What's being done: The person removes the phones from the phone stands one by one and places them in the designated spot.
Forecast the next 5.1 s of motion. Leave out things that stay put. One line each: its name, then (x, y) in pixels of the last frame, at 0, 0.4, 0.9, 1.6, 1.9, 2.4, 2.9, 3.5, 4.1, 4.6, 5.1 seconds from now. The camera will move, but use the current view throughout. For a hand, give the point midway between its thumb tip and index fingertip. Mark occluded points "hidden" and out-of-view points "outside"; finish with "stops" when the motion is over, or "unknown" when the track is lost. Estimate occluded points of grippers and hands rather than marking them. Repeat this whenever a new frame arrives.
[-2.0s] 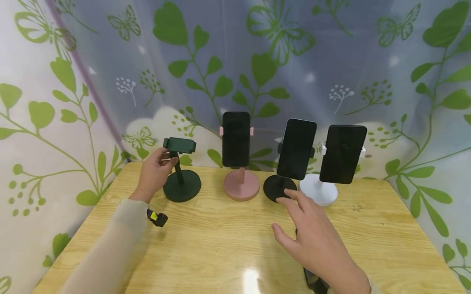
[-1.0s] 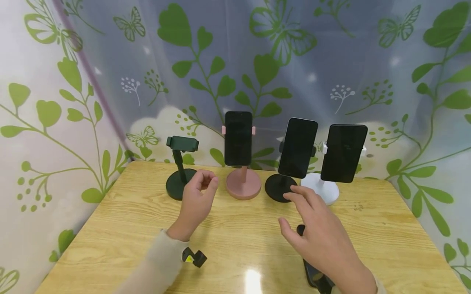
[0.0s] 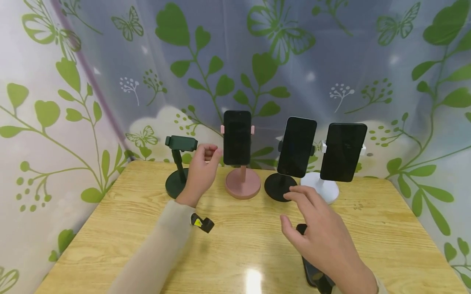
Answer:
pink phone stand: (243, 170) (243, 170) (243, 170) (243, 170) (244, 170) (244, 170) (243, 174) (239, 188) (244, 234) (251, 239) (258, 239)
black phone with dark edges: (237, 138) (237, 138) (237, 138) (237, 138) (237, 137) (238, 137) (237, 142) (234, 154) (246, 190) (256, 201) (256, 198)
left hand: (220, 150) (221, 144) (225, 140) (226, 137) (227, 133) (228, 132) (229, 137) (223, 152) (231, 187) (241, 198) (241, 196)
right hand: (281, 205) (281, 206) (282, 207) (283, 205) (283, 205) (282, 206) (283, 206) (284, 204) (295, 194) (294, 193) (287, 197)

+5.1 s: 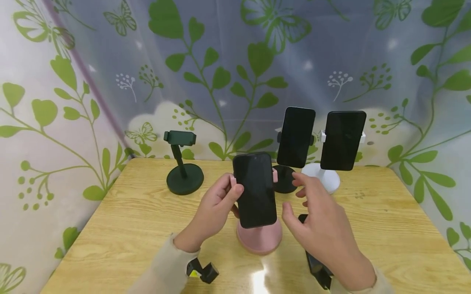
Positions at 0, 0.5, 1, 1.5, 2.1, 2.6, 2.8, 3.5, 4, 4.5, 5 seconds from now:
pink phone stand: (259, 231) (258, 230) (257, 231) (254, 230) (253, 230) (253, 231) (254, 232) (249, 238) stops
right hand: (286, 188) (283, 191) (280, 192) (276, 193) (276, 191) (270, 188) (264, 186) (248, 185) (250, 182) (249, 181) (255, 181)

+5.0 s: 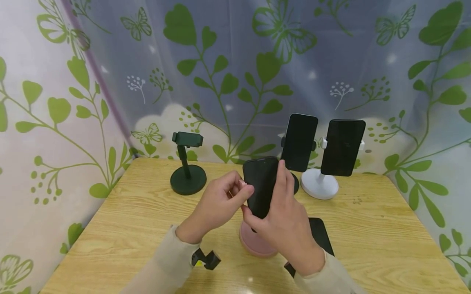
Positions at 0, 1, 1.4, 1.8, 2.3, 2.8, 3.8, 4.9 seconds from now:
right hand: (261, 182) (249, 178) (249, 176) (246, 174) (249, 176) (250, 176) (251, 177) (255, 177)

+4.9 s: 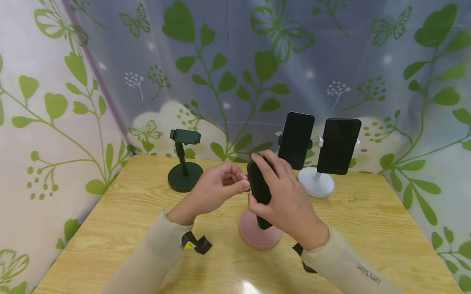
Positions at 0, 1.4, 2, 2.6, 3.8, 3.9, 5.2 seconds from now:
pink phone stand: (260, 229) (258, 226) (258, 225) (263, 212) stops
black phone with dark edges: (265, 193) (264, 195) (265, 194) (287, 203) (349, 236) (349, 237) (343, 245)
right hand: (252, 174) (251, 179) (252, 180) (276, 185) (331, 210) (331, 211) (322, 219)

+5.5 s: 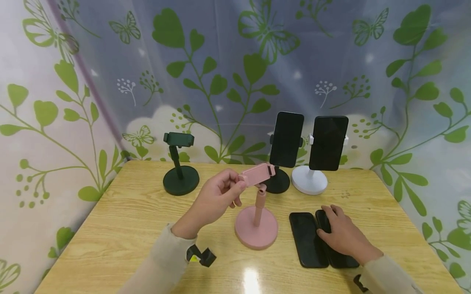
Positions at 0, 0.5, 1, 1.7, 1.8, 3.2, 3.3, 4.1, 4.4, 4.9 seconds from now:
pink phone stand: (259, 210) (259, 210) (260, 209) (262, 211) (262, 211) (264, 206) (265, 205) (265, 202) (262, 191) (242, 169)
left hand: (245, 183) (245, 183) (246, 183) (246, 185) (246, 184) (251, 189) (251, 188) (244, 176) (236, 162) (223, 144)
right hand: (315, 215) (314, 218) (321, 219) (321, 217) (321, 217) (272, 173) (270, 175) (273, 176) (296, 169) (297, 169)

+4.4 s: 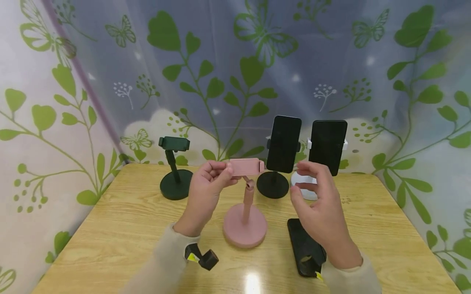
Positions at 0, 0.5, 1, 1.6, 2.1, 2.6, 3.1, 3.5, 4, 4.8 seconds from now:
pink phone stand: (248, 203) (230, 178) (229, 179) (233, 173) stops
left hand: (231, 167) (219, 148) (212, 146) (211, 152) (231, 171) (251, 179) (263, 170) (266, 153) (265, 145) (269, 145)
right hand: (292, 175) (293, 175) (290, 177) (288, 178) (289, 178) (294, 177) (288, 176) (286, 159) (288, 143) (307, 152)

